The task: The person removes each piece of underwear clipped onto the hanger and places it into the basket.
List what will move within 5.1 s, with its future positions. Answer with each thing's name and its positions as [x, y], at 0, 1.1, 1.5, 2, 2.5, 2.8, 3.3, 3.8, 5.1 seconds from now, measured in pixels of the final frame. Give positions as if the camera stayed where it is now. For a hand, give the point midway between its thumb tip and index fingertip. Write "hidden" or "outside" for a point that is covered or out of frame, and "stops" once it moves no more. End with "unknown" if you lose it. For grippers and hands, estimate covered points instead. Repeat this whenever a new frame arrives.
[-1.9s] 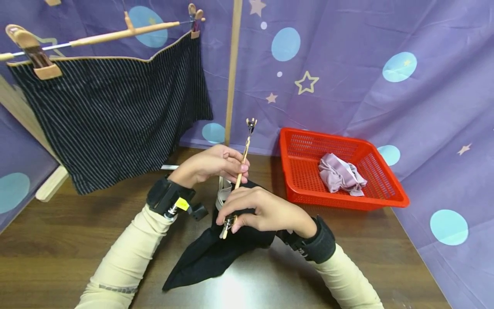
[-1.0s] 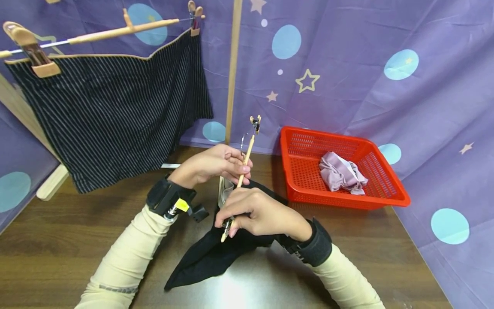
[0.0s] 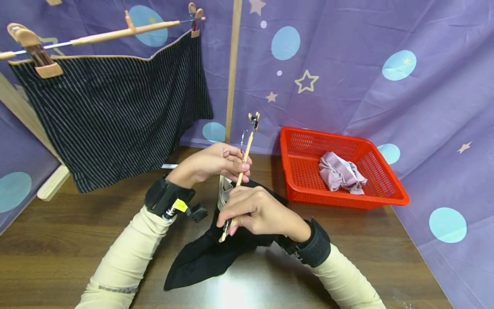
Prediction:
wooden clip hanger: [243, 167] [243, 167] [242, 165] [235, 162] [228, 161] stops
black underwear with light waistband: [222, 244] [226, 241] [226, 241] [226, 241] [226, 241] [226, 241] [225, 240] [228, 240] [227, 224]
left hand: [244, 167] [244, 167] [243, 167] [237, 160] [231, 154] [227, 152] stops
right hand: [217, 226] [215, 231] [213, 228] [227, 207] [227, 197] [217, 212] [226, 222] [228, 226] [224, 211]

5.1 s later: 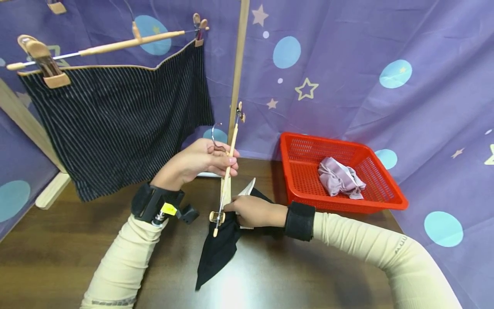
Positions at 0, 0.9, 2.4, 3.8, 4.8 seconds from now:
black underwear with light waistband: [230, 230] [239, 231] [330, 147] [332, 156] [311, 169]
right hand: [226, 217] [239, 217] [339, 120] [329, 132] [308, 145]

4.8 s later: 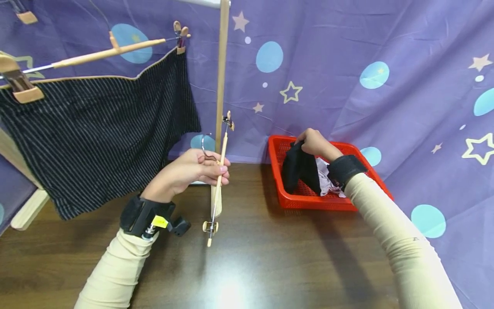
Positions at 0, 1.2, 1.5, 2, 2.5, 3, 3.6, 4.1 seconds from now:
wooden clip hanger: [220, 176] [222, 178] [224, 179] [224, 179] [227, 179] [221, 168] [199, 143] hidden
left hand: [222, 169] [223, 170] [224, 171] [225, 172] [228, 173] [223, 165] [203, 142] unknown
right hand: [295, 146] [284, 156] [283, 158] [280, 162] [281, 164] [281, 164] [280, 158] unknown

